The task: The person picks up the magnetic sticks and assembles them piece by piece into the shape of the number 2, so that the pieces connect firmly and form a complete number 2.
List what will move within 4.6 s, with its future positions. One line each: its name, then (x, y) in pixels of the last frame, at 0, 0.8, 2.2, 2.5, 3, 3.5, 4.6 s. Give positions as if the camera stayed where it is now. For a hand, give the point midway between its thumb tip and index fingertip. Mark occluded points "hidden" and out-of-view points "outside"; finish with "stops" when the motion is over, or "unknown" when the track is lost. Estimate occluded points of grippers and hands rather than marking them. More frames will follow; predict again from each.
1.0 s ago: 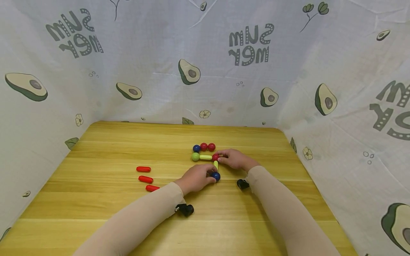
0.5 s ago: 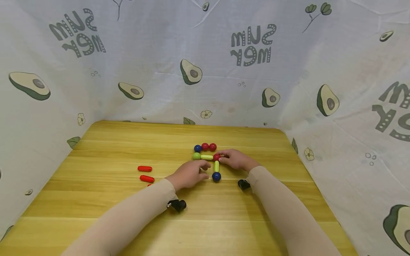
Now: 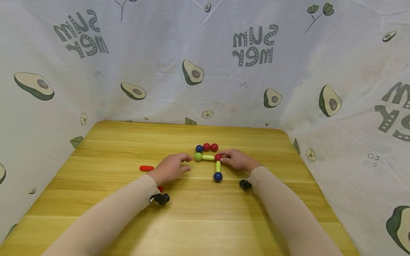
left hand: (199, 165) (172, 159) (156, 166) (156, 169) (155, 169) (155, 169) (158, 167)

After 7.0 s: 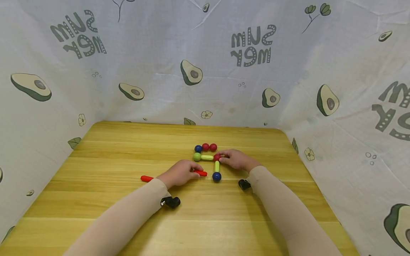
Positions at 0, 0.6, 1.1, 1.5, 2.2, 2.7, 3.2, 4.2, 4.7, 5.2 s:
left hand: (210, 175) (215, 177) (216, 178) (216, 178) (216, 179) (215, 178) (202, 169) (192, 151) (203, 147) (208, 146)
right hand: (225, 158) (225, 158) (225, 158) (225, 158) (225, 158) (225, 157) (226, 157) (223, 179) stops

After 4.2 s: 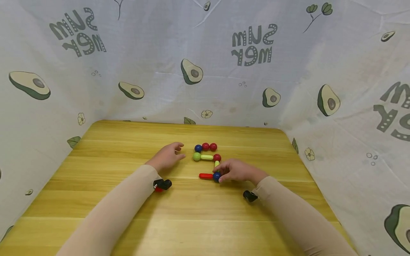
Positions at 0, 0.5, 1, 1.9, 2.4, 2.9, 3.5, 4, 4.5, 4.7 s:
blue magnetic ball: (198, 149) (198, 149) (198, 148) (195, 147) (187, 152) (186, 164) (189, 172) (191, 174) stops
left hand: (192, 151) (203, 147) (208, 146) (203, 145) (195, 151) (194, 164) (198, 174) (200, 175) stops

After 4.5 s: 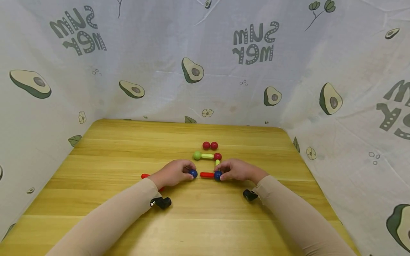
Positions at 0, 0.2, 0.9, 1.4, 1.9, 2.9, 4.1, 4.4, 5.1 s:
magnetic stick and ball assembly: (218, 162) (218, 162) (217, 163) (214, 162) (209, 161) (204, 160) (199, 156) (199, 155) (197, 153)
red magnetic stick: (207, 175) (207, 175) (206, 175) (204, 175) (199, 174) (193, 171) (188, 168) (188, 168) (186, 165)
red magnetic stick: (145, 176) (145, 176) (145, 176) (145, 176) (146, 177) (150, 177) (151, 176) (152, 175) (160, 170)
blue magnetic ball: (193, 174) (194, 174) (195, 174) (193, 174) (187, 173) (182, 171) (178, 168) (177, 167) (175, 164)
left hand: (202, 175) (203, 175) (204, 176) (202, 176) (193, 172) (158, 179) (159, 179) (160, 178) (169, 172)
right hand: (225, 177) (225, 177) (224, 177) (221, 176) (216, 176) (210, 173) (205, 169) (205, 168) (203, 165)

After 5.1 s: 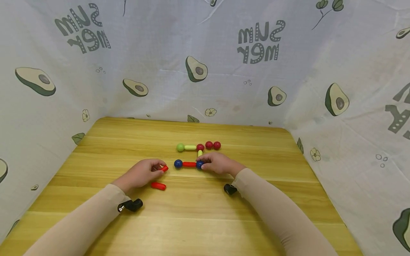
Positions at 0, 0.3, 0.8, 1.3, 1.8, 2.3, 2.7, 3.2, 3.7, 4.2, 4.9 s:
red magnetic stick: (163, 169) (166, 169) (168, 170) (172, 170) (173, 170) stops
left hand: (172, 171) (175, 170) (177, 170) (180, 169) (181, 169) (181, 169) (182, 169) (182, 168) (182, 169) (182, 168) (181, 160)

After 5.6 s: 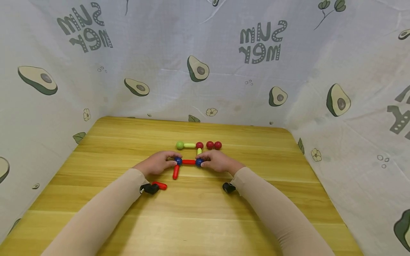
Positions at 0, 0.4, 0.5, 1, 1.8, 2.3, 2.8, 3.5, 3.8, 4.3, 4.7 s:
red magnetic ball: (210, 145) (210, 145) (210, 145) (210, 144) (208, 142) (196, 160) (184, 178) (180, 179) (179, 178) stops
right hand: (205, 162) (213, 149) (218, 144) (217, 145) (214, 143) (202, 163) (190, 181) (187, 183) stops

